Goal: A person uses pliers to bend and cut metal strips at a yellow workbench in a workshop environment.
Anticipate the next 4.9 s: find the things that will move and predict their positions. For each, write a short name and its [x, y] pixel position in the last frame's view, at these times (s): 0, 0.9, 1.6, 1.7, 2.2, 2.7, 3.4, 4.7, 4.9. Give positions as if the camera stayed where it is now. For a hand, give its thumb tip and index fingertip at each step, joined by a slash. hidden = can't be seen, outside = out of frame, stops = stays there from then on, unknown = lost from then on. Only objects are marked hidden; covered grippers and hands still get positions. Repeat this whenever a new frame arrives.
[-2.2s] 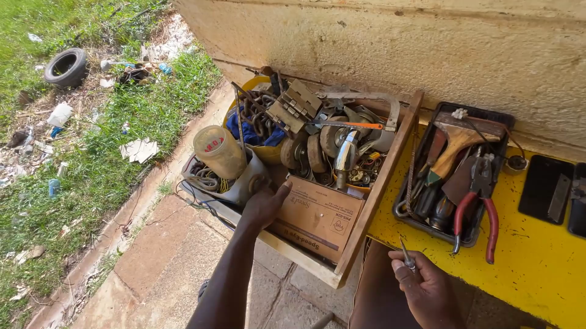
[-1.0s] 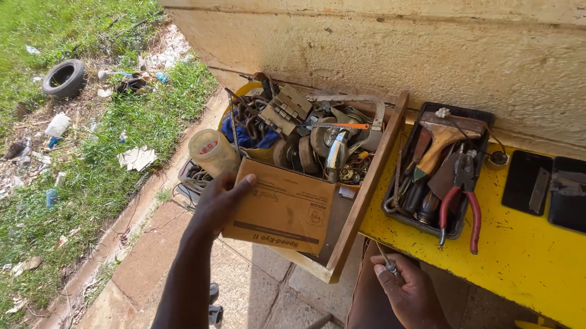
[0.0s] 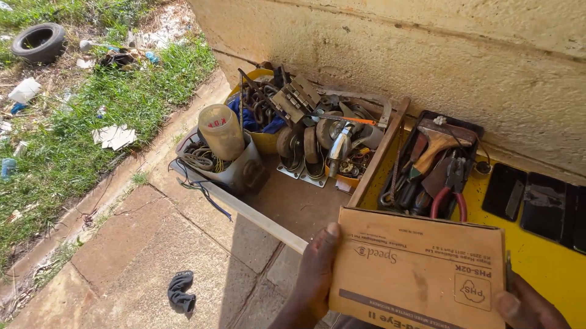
brown cardboard box: [418, 272] [358, 247] [531, 295] [548, 303] [548, 307] [545, 299] [521, 285] [520, 281] [534, 282]
clear-handled screwdriver: [509, 274] [433, 248] outside outside outside outside outside outside outside
left hand: [336, 222]/[353, 239] [291, 241]/[293, 225] [466, 294]/[468, 249] [478, 297]/[487, 255] [490, 269]/[502, 251] [493, 246]/[509, 235] outside/[508, 279] outside/[518, 297] [507, 325]/[520, 292]
right hand: [499, 283]/[484, 266] [425, 254]/[409, 244] outside/[573, 302] outside/[584, 316] outside outside outside outside outside

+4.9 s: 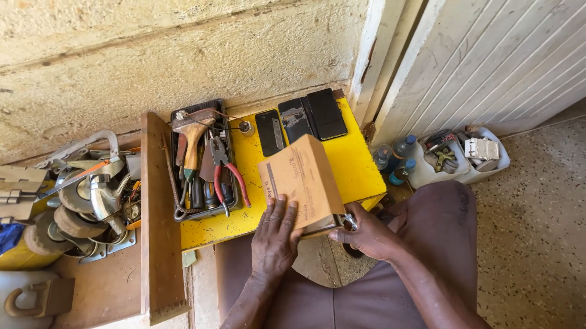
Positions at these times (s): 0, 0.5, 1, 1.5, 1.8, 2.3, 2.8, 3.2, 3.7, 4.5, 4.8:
brown cardboard box: [302, 187] [289, 188] [285, 186] [278, 194] [277, 195] [282, 183] [284, 184] [292, 189] [301, 187] stops
clear-handled screwdriver: [350, 220] [351, 202] [286, 193] [356, 177] [352, 179] [292, 196] [297, 204] [343, 176] [352, 162] [339, 170] [343, 173]
banded bundle of paper cards: hidden [284, 191] [277, 185] [331, 168] [325, 172] [275, 189] [276, 190] [282, 192] hidden hidden hidden
left hand: [304, 231]/[294, 203] [253, 235]/[264, 234] [251, 236]/[259, 236] [249, 236]/[256, 242] [249, 235]/[257, 243] [249, 235]/[256, 219] [251, 235]/[261, 229] [257, 233]/[258, 212] [289, 232]/[284, 216] [293, 236]/[296, 207] [329, 235]/[321, 199]
right hand: [329, 232]/[335, 209] [335, 210]/[342, 217] [270, 212]/[294, 175] [348, 189]/[341, 170] [344, 194]/[339, 169] [273, 216]/[287, 188] [283, 225]/[288, 192] [334, 183]/[329, 178] [339, 161]/[339, 168] [324, 177]/[330, 178] [326, 180]/[332, 182]

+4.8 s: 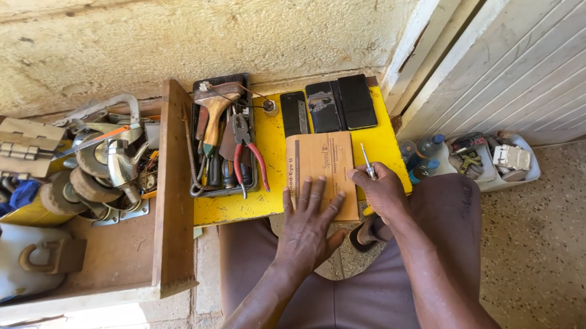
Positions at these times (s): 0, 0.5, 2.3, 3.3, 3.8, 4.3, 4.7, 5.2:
brown cardboard box: [321, 175] [331, 174] hidden hidden hidden [171, 214] outside [68, 265]
clear-handled screwdriver: [369, 167] [367, 175] hidden hidden hidden [260, 183] [86, 204] [131, 213]
small bent wire: hidden hidden [51, 263] hidden hidden hidden [35, 307] [40, 283]
left hand: [348, 231]/[344, 193] [315, 217]/[344, 192] outside/[65, 298] [146, 221]/[150, 217] [169, 216]/[171, 212] [37, 295]/[43, 293] [35, 313]/[38, 309] [42, 293]/[51, 284]
right hand: [350, 173]/[355, 175] [346, 176]/[358, 189] unknown

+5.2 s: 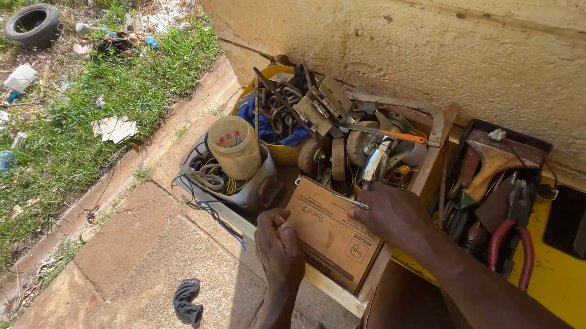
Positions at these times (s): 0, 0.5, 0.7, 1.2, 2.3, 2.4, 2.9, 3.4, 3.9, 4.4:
clear-handled screwdriver: [355, 203] [340, 223] [342, 228] [340, 231] [462, 260] [473, 292] [489, 326] [475, 272] [503, 206] [471, 206]
small bent wire: [284, 220] hidden hidden hidden hidden [352, 209] hidden hidden hidden hidden
left hand: [282, 229]/[285, 224] [303, 196]/[302, 197] [311, 198]/[309, 197] [305, 195]/[303, 192] [325, 206]/[324, 198] [354, 217]/[352, 207] [385, 195]/[388, 204] [393, 200]/[398, 199] [376, 189]/[375, 184] [376, 192]/[363, 174]
right hand: [349, 215]/[358, 202] [365, 227]/[355, 208] [364, 232]/[356, 210] [360, 237]/[352, 212] [436, 253]/[423, 243] [448, 283]/[434, 271] [463, 312]/[449, 295] [461, 276]/[454, 253] [491, 223]/[515, 203] [451, 203]/[468, 191]

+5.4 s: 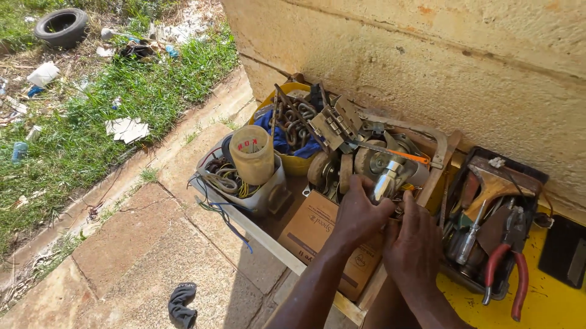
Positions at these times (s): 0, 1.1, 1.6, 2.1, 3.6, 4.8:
chrome tap: [386, 183] [289, 196] [297, 187] hidden hidden [318, 223]
hinged metal plate strip: [336, 123] [336, 123] [336, 123] [341, 116] [328, 257] outside
left hand: [389, 199]/[372, 187] [286, 214]/[276, 186] [307, 209]/[286, 189] [352, 123]/[324, 101] [367, 248]/[370, 222] outside
right hand: [390, 220]/[408, 192] [389, 221]/[399, 194] [388, 222]/[392, 196] [384, 224]/[385, 207] [345, 273]/[345, 253] outside

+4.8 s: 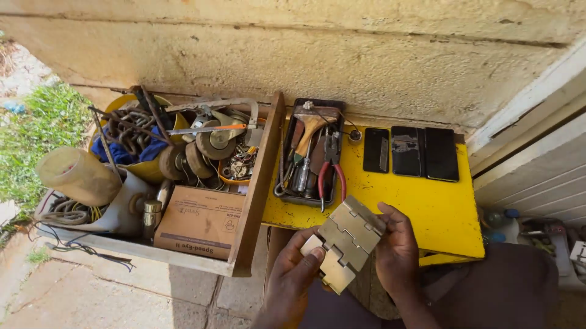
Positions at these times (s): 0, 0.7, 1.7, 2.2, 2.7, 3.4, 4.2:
hinged metal plate strip: [343, 243] [339, 238] [359, 250] [364, 249] [351, 232] [341, 227] [350, 237]
left hand: [320, 251]/[324, 226] [327, 201]/[322, 215] [345, 211]/[354, 189] [355, 209]/[358, 189] [333, 209]/[352, 209] [321, 205]/[344, 204] [343, 219]/[343, 198]
right hand: [368, 233]/[377, 208] [370, 254]/[350, 248] [371, 234]/[350, 233] [373, 233]/[348, 230] [367, 245]/[366, 249] [343, 260]/[362, 256] [375, 234]/[376, 257]

